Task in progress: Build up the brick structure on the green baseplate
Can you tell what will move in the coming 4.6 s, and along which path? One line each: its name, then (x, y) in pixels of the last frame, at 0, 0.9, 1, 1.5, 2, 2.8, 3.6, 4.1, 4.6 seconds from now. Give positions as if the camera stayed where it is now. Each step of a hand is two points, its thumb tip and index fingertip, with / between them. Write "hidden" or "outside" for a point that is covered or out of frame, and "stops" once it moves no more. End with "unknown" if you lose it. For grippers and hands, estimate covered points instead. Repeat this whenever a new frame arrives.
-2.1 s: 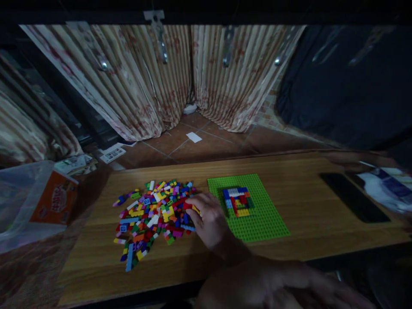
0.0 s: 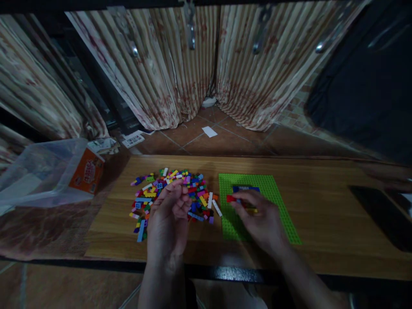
small red brick: (230, 199) (215, 198) stops
small yellow brick: hidden hidden hidden hidden hidden (201, 201) (247, 195) (243, 198) (250, 197)
left hand: (180, 187)/(179, 182) (163, 190)/(163, 185) (163, 189)/(163, 185) (163, 190)/(163, 186) (165, 189)/(163, 186) (165, 188)/(164, 185) (174, 188)/(173, 185) (177, 188)/(177, 184) (177, 188)/(177, 184)
right hand: (234, 201)/(231, 198) (218, 196)/(213, 195) (217, 197)/(215, 191) (208, 200)/(201, 194) (204, 203)/(199, 198) (203, 201)/(199, 200) (249, 199)/(249, 196) (245, 201)/(241, 198) (256, 194)/(254, 191)

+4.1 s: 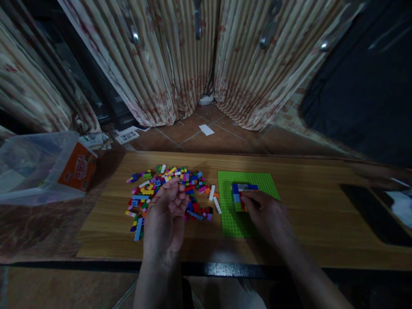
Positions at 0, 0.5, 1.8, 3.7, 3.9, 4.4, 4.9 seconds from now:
small green brick: hidden hidden hidden hidden hidden (165, 173) (181, 171)
small white brick: hidden hidden hidden hidden hidden (169, 171) (180, 178)
left hand: (178, 185)/(177, 180) (177, 184)/(177, 180) (178, 184)/(179, 180) (189, 187)/(196, 182) (177, 196)/(189, 186) (165, 185)/(175, 181) (174, 183)/(175, 182)
right hand: (244, 198)/(240, 195) (255, 191)/(253, 188) (246, 192)/(246, 194) (182, 172)/(180, 167) (164, 167)/(164, 163) (166, 176)/(165, 174) (180, 176)/(186, 170)

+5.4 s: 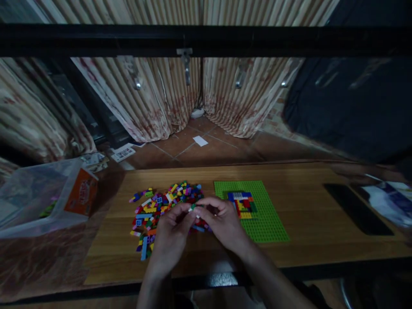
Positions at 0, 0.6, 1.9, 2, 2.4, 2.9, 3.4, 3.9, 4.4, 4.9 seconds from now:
left hand: (200, 211)/(200, 211) (190, 209)/(190, 213) (233, 213)/(237, 209) (233, 214)/(237, 210) (234, 219)/(238, 212) (237, 220)/(240, 208) (233, 229)/(240, 210) (235, 227)/(240, 210) (235, 229)/(240, 209) (203, 199)/(203, 197)
right hand: (195, 210)/(194, 210) (195, 207)/(195, 211) (248, 210)/(244, 209) (248, 210)/(244, 209) (249, 209)/(243, 210) (250, 211)/(243, 211) (262, 207)/(253, 207) (260, 213)/(247, 214) (264, 211)/(249, 208) (255, 205)/(246, 204)

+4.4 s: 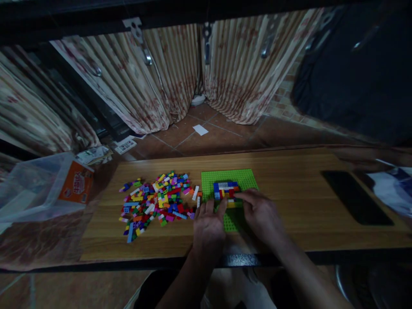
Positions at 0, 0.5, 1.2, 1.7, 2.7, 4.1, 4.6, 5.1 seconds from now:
small red brick: (200, 194) (200, 194) (200, 194) (200, 197) (224, 182) (234, 195) stops
left hand: (217, 217)/(224, 198) (180, 189)/(182, 187) (137, 194)/(136, 192) (135, 195)/(134, 195) (145, 195)/(145, 191) (159, 193)/(158, 190) stops
right hand: (247, 201)/(233, 197) (236, 195)/(227, 193) (205, 199)/(199, 198) (200, 197)/(195, 195) (220, 184)/(220, 180) (235, 198)/(233, 197) stops

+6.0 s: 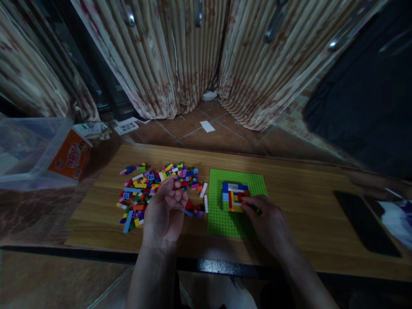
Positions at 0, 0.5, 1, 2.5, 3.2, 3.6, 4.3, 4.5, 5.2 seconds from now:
left hand: (173, 182)/(174, 178) (173, 181)/(175, 179) (173, 182)/(175, 179) (173, 182)/(174, 179) (200, 187)/(202, 183) (238, 212)/(242, 200) (236, 214)/(238, 202) stops

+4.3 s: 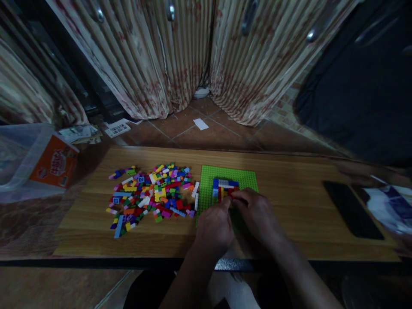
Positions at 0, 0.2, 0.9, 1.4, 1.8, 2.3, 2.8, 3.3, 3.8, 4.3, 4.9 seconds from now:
left hand: (227, 211)/(230, 199) (227, 212)/(228, 197) (227, 211)/(229, 197) (229, 215)/(231, 201) (229, 213)/(232, 200) (229, 212)/(233, 200) (229, 211)/(234, 199) (223, 205)/(225, 195) (217, 201)/(220, 191) (209, 195)/(212, 186) (154, 177)/(154, 173)
right hand: (234, 198)/(229, 201) (234, 199)/(229, 199) (237, 200)/(232, 201) (236, 201)/(231, 202) (239, 202)/(233, 200) (238, 202)/(236, 203) (243, 200)/(238, 200) (239, 199)/(236, 198) (236, 199)/(237, 198) (235, 200)/(237, 199) (232, 197)/(232, 193)

